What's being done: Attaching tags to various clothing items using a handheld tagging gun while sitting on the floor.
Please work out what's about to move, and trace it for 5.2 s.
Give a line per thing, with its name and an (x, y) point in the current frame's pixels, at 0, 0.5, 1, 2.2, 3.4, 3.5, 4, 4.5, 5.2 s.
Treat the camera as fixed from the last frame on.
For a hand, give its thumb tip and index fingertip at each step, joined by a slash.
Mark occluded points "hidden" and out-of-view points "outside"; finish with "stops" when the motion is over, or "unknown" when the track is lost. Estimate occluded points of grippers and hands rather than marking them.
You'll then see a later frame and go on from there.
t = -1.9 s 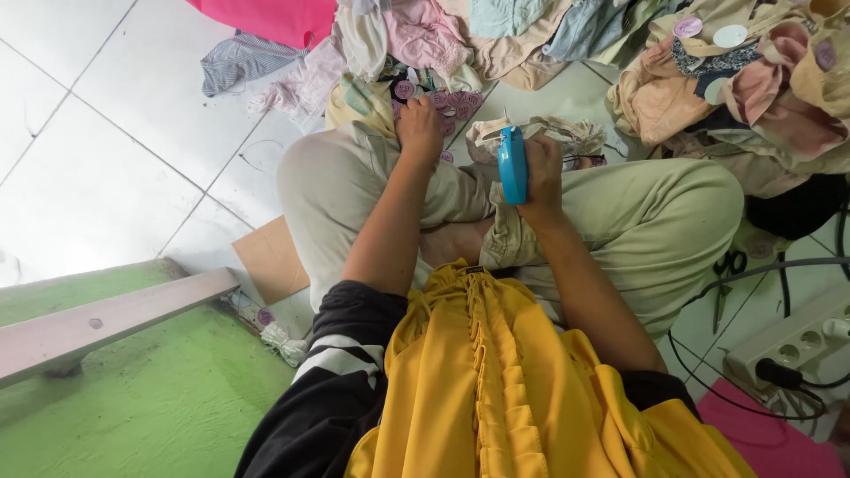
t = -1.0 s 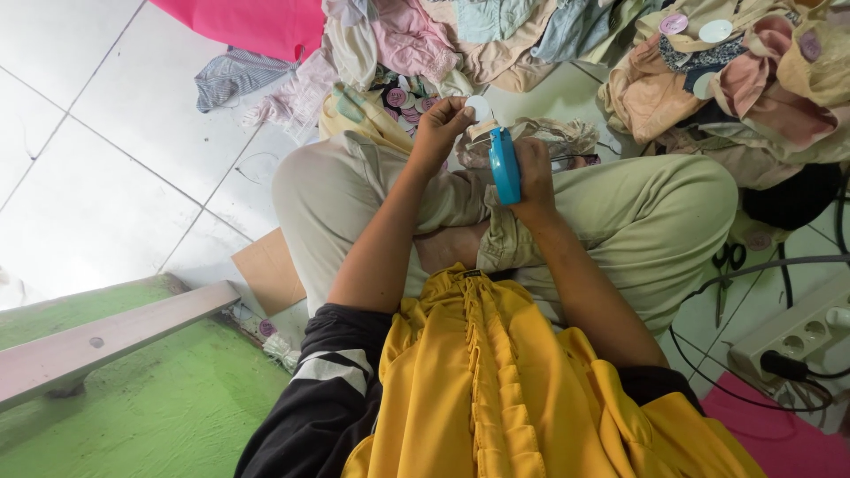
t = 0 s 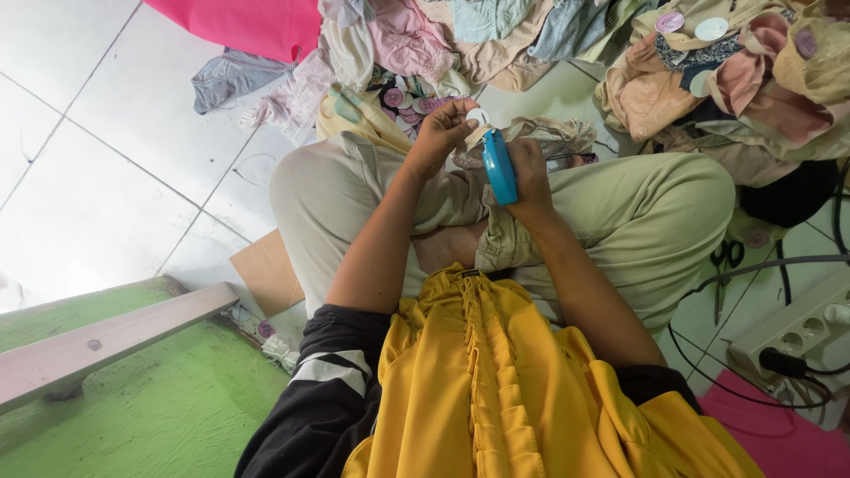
blue tagging gun: (499, 166) (499, 166) (508, 162) (515, 156) (573, 137) (638, 110) outside (678, 69) (574, 7)
pale cream underwear: (538, 137) (539, 137) (540, 136) (543, 138) (508, 165) (550, 149) outside outside outside
left hand: (477, 121)/(477, 109) (471, 117)/(471, 108) (478, 126)/(481, 121) (478, 136)/(491, 119) (491, 153)/(497, 149) (487, 156)/(495, 147) (481, 169)/(490, 158) (479, 157)/(481, 148) (477, 156)/(479, 148)
right hand: (487, 176)/(500, 150) (487, 175)/(500, 150) (486, 166)/(499, 150) (492, 166)/(503, 160) (554, 143)/(556, 136) (592, 117)/(598, 99) (847, 131)/outside (645, 75)/(674, 55) (561, 22)/outside

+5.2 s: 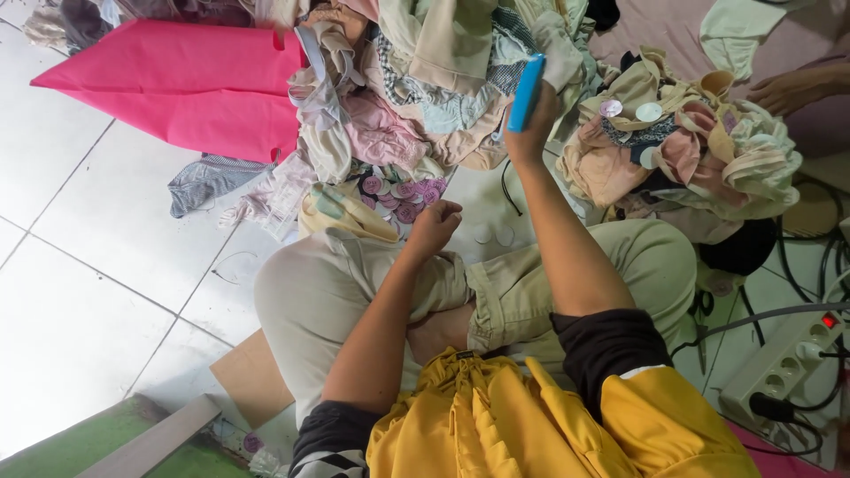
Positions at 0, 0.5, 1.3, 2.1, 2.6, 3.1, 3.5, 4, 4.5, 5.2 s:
blue tagging gun: (526, 92) (501, 100) (655, 99) (553, 219) (553, 247) (647, 186) (583, 190) (491, 174) (573, 164) (577, 193)
beige underwear: (449, 45) (449, 45) (542, 156) (492, 219) (472, 235) (496, 188) (462, 197) (449, 194) (487, 186) (503, 217)
left hand: (457, 220)/(457, 212) (455, 221)/(456, 214) (463, 213)/(447, 187) (460, 243)/(479, 228) (446, 219)/(462, 220) (438, 175)/(447, 177) (474, 286)/(486, 273) (460, 265)/(456, 261) (449, 247)/(446, 229) (484, 282)/(476, 275)
right hand: (517, 103)/(530, 80) (494, 92)/(480, 91) (623, 113)/(610, 83) (526, 236)/(521, 225) (541, 276)/(533, 264) (602, 203)/(611, 182) (556, 203)/(559, 186) (475, 198)/(487, 169) (562, 171)/(573, 154) (581, 218)/(600, 193)

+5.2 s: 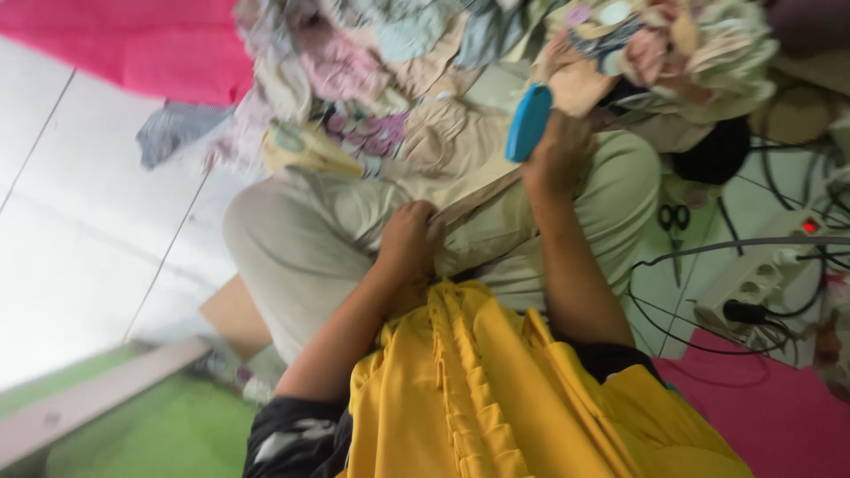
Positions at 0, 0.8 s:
blue tagging gun: (529, 123) (451, 221)
left hand: (441, 223)/(434, 218) (411, 183)/(408, 180)
right hand: (536, 150)/(551, 119) (447, 236)/(447, 204)

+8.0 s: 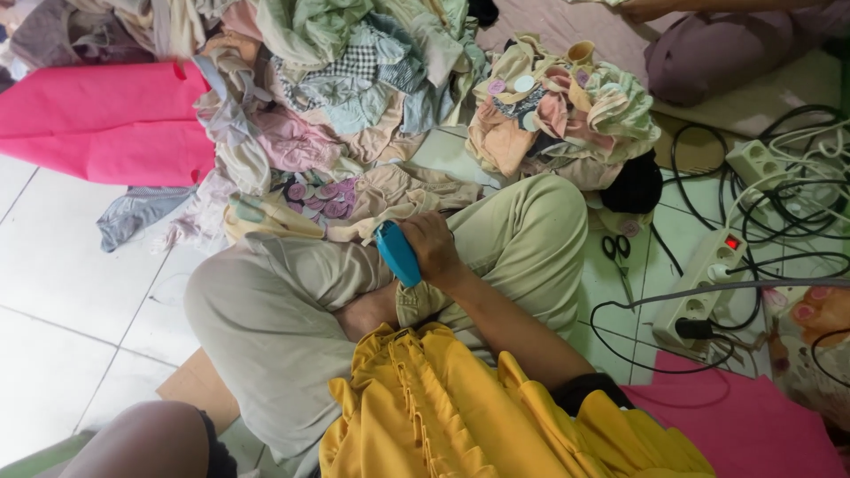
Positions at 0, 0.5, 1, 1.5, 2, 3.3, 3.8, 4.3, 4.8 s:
beige underwear: (405, 199) (393, 201) (386, 204) (389, 203) (401, 203) (417, 199) (417, 199) (412, 200) (398, 194)
right hand: (385, 241)/(396, 228) (388, 237)/(393, 228) (396, 251)/(402, 231) (388, 253)/(399, 237) (400, 241)/(398, 227) (386, 237)/(395, 225) (386, 237)/(393, 226) (387, 234)/(389, 220) (378, 243)/(374, 216)

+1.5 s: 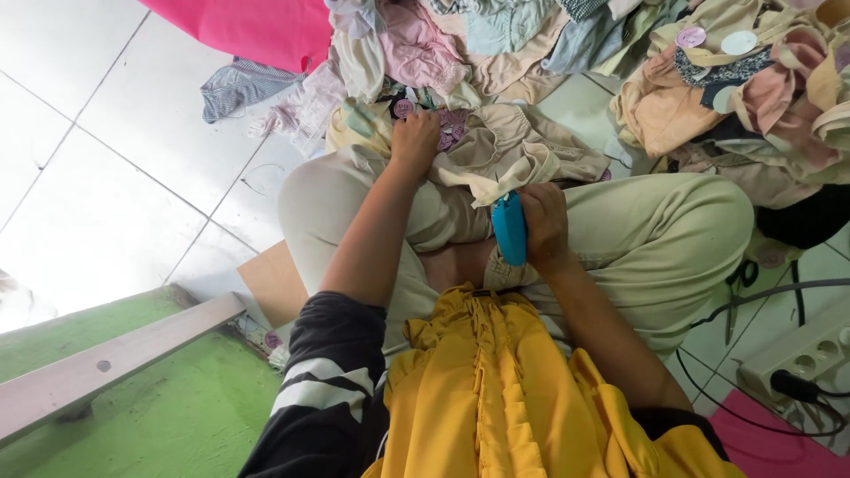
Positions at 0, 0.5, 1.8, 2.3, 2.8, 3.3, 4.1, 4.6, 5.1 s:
blue tagging gun: (510, 228) (513, 221) (502, 212) (500, 208) (500, 205) (491, 195) (503, 193) stops
beige underwear: (515, 153) (531, 158) (549, 156) (547, 156) (539, 155) (523, 142) (529, 148) (538, 156) (538, 152)
left hand: (431, 144)/(427, 125) (437, 142)/(428, 124) (460, 160)/(461, 160) (467, 161)/(468, 160) (461, 150)/(463, 149) (455, 148)/(462, 134) (471, 168)/(478, 150) (473, 169)/(469, 157) (473, 170)/(474, 162)
right hand: (496, 210)/(513, 195) (514, 202)/(517, 184) (498, 191)/(512, 180) (497, 191)/(509, 180) (497, 186)/(505, 171) (482, 191)/(488, 160) (488, 194)/(500, 165) (488, 207)/(498, 180) (486, 207)/(499, 181)

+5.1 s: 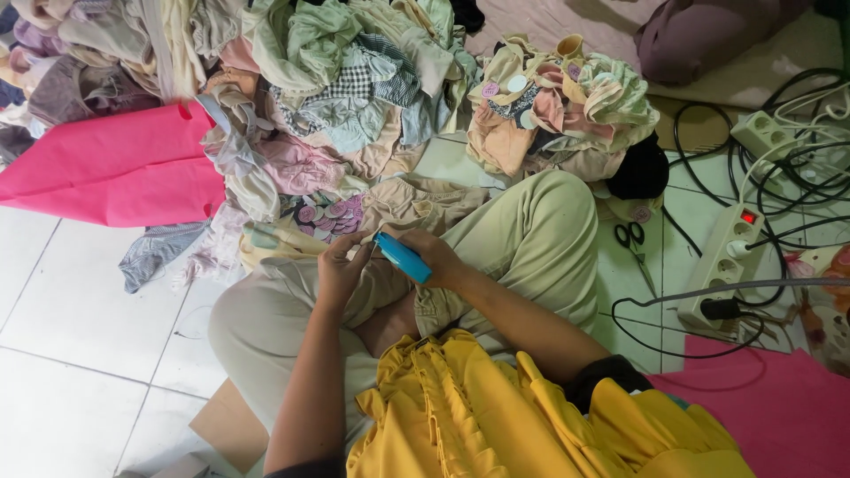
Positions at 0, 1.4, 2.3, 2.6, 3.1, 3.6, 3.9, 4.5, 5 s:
blue tagging gun: (402, 258) (399, 251) (386, 252) (407, 236) (418, 229) (570, 73) (649, 100) (538, 158) (439, 177)
beige underwear: (414, 210) (414, 208) (380, 217) (357, 222) (373, 221) (462, 131) (580, 73) (584, 89) (584, 89)
left hand: (369, 244)/(368, 238) (369, 241)/(367, 234) (326, 234)/(321, 227) (299, 230)/(290, 223) (379, 253)/(379, 240) (378, 262)/(380, 247) (383, 268)/(391, 262) (384, 267)/(391, 264) (381, 263)/(387, 257)
right hand: (393, 269)/(396, 244) (384, 264)/(395, 244) (370, 266)/(379, 256) (385, 250)/(393, 242) (395, 264)/(394, 233) (521, 86)/(516, 87) (609, 90)/(635, 83) (523, 134)/(556, 125) (422, 189)/(435, 175)

